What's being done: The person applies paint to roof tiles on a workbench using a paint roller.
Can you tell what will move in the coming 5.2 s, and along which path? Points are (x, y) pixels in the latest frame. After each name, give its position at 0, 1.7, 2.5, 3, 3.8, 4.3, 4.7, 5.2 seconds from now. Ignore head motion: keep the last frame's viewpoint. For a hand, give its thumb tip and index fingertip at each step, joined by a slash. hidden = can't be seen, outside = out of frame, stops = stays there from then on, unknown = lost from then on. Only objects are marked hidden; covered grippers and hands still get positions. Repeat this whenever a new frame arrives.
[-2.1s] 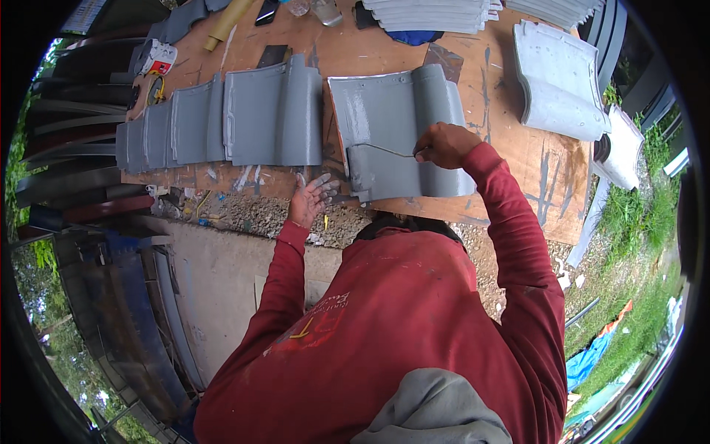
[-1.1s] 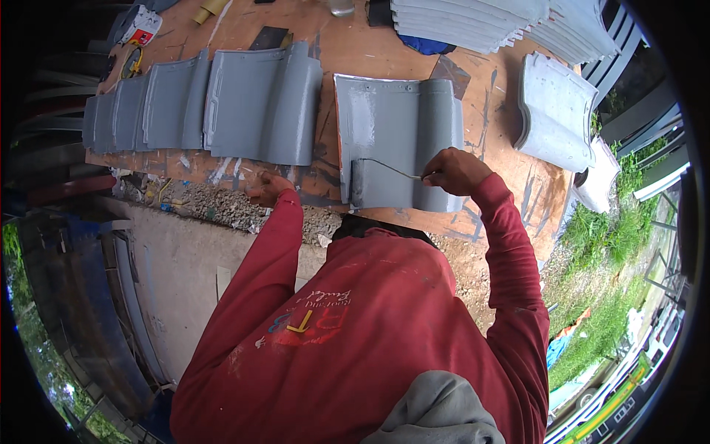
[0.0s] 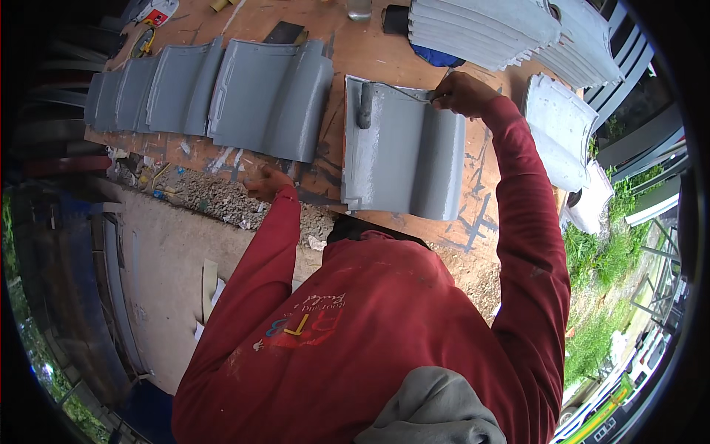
small paint roller: (390, 88) (428, 136) (424, 79) (499, 97) (475, 148) (478, 145) (476, 140) (477, 134)
left hand: (261, 167)/(246, 182) (264, 169)/(247, 182) (263, 170)/(247, 184) (257, 168)/(240, 185) (253, 199)/(249, 202) (250, 201)/(241, 204) (258, 200)/(252, 202) (307, 170)/(302, 177)
right hand: (438, 105)/(436, 103) (467, 152)/(466, 148) (457, 84)/(466, 87) (517, 137)/(514, 134) (471, 186)/(471, 178) (474, 184)/(476, 174) (477, 185)/(480, 174) (475, 177)/(478, 163)

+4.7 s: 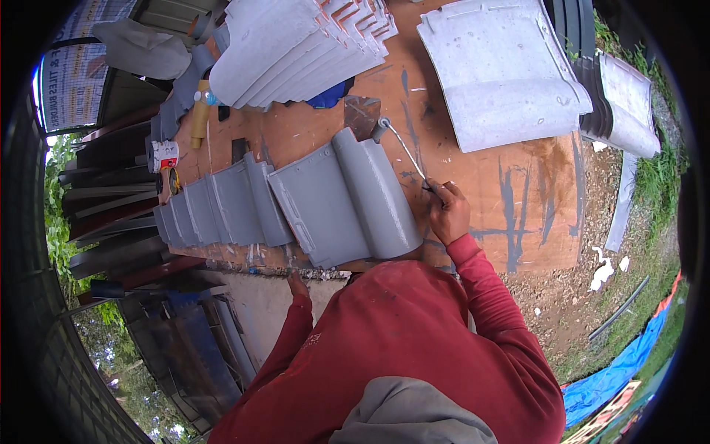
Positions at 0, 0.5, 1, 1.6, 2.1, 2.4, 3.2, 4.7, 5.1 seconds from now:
small paint roller: (406, 151) (401, 145) (398, 139) (380, 149) (441, 142) (483, 197) (529, 228) (539, 292) (552, 227)
left hand: (291, 269)/(293, 270) (322, 232)/(326, 236) (301, 266)/(309, 268) (309, 276)/(308, 276) (305, 276)/(311, 275) (316, 258)/(342, 255) (300, 246)/(326, 244) (317, 213)/(329, 206) (380, 175)/(386, 167)
right hand: (433, 198)/(430, 183) (428, 189)/(423, 173) (428, 182)/(423, 169) (411, 186)/(407, 174) (438, 194)/(442, 179) (455, 231)/(461, 216) (482, 252)/(495, 239) (523, 284)/(518, 282) (541, 212)/(542, 197)

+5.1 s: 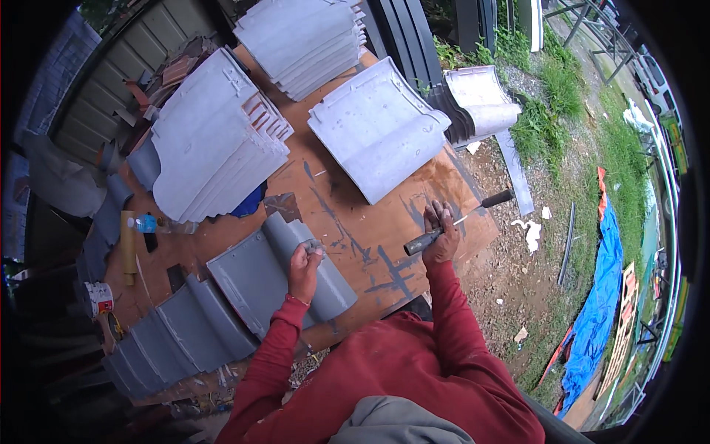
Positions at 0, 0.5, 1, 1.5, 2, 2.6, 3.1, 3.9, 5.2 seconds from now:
small paint roller: (463, 218) (454, 174) (456, 171) (502, 163) (490, 183) (500, 195) (503, 192) (481, 187) (334, 352)
white curved roof tile: (377, 129) (381, 128) (380, 129) (418, 184) (417, 250) (420, 244) (420, 244) (419, 235) (409, 224)
short stack of white roof tiles: hidden hidden hidden (389, 104) (389, 104) (388, 121) (370, 104) (366, 110) (366, 110)
left hand: (317, 249)/(319, 243) (333, 129)/(325, 118) (328, 100)/(319, 92) (367, 208)/(353, 207) (378, 292)/(366, 294) (421, 162)/(407, 137) (403, 143)/(386, 117) (374, 263)/(358, 263) (349, 425)/(347, 426)
right hand: (448, 213)/(444, 204) (437, 168)/(437, 164) (435, 165)/(433, 165) (480, 170)/(480, 164) (470, 198)/(469, 191) (489, 193)/(485, 187) (491, 193)/(487, 186) (469, 200)/(462, 193) (379, 364)/(359, 351)

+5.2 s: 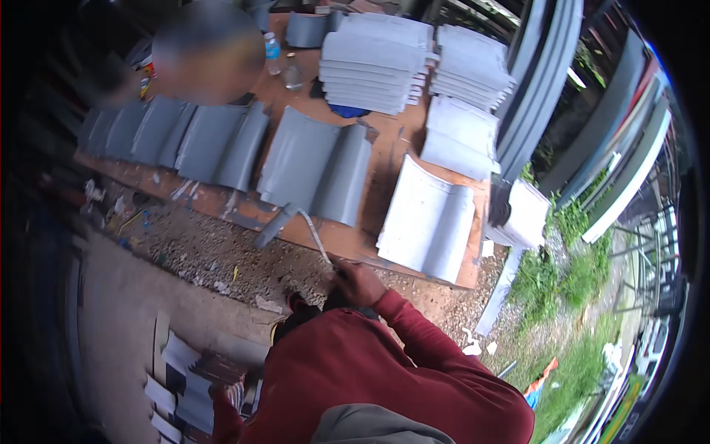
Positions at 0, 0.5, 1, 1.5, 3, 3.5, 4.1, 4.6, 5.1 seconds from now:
small paint roller: (313, 233) (336, 238) (401, 202) (410, 191) (435, 399) (444, 412) (457, 411) stops
left hand: (214, 342)/(210, 342) (231, 276)/(224, 278) (266, 210)/(258, 210) (278, 196)/(272, 194) (306, 275)/(306, 269) (317, 274)/(319, 270) (312, 264)/(311, 261) (374, 281)/(370, 297) (395, 367)/(393, 372)
right hand: (332, 277)/(330, 252) (352, 291)/(351, 264) (388, 250)/(389, 229) (399, 230)/(397, 214) (387, 422)/(408, 426) (401, 435)/(418, 441) (405, 430)/(423, 439) stops

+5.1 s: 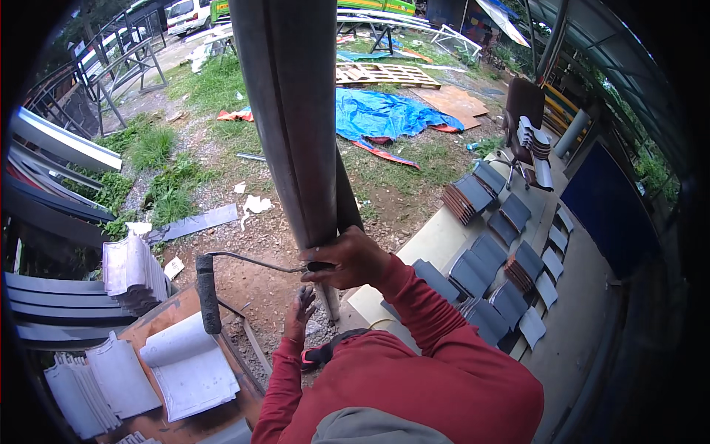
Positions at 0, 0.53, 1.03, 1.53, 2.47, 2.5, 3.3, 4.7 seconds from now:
left hand: (294, 299)/(302, 288) (308, 306)/(321, 299) (246, 266)/(274, 248) (271, 327)/(288, 324) (308, 383)/(308, 385) (308, 383)/(308, 385) (301, 369)/(302, 372) (305, 373)/(305, 378)

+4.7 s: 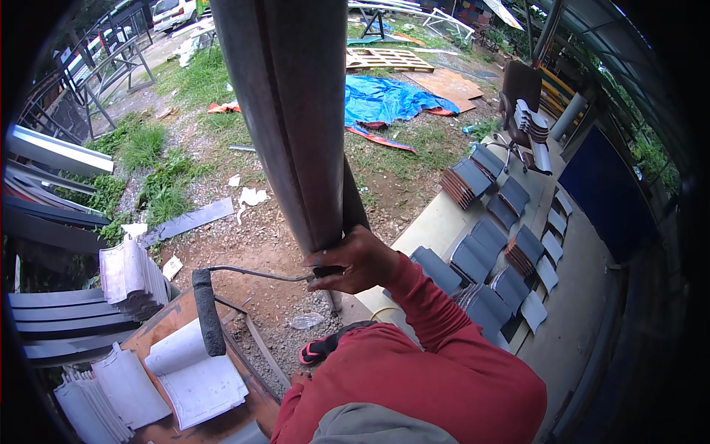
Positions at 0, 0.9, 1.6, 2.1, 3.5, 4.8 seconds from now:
small paint roller: (251, 272) (251, 271) (256, 250) (255, 277) outside outside
left hand: (311, 368)/(311, 372) (311, 372)/(309, 376) (311, 374)/(305, 377) (320, 386)/(318, 389) (430, 408)/(438, 396) (458, 366)/(458, 360)
right hand: (319, 291)/(310, 264) (316, 289)/(312, 265) (318, 281)/(315, 258) (287, 305)/(290, 302) outside outside

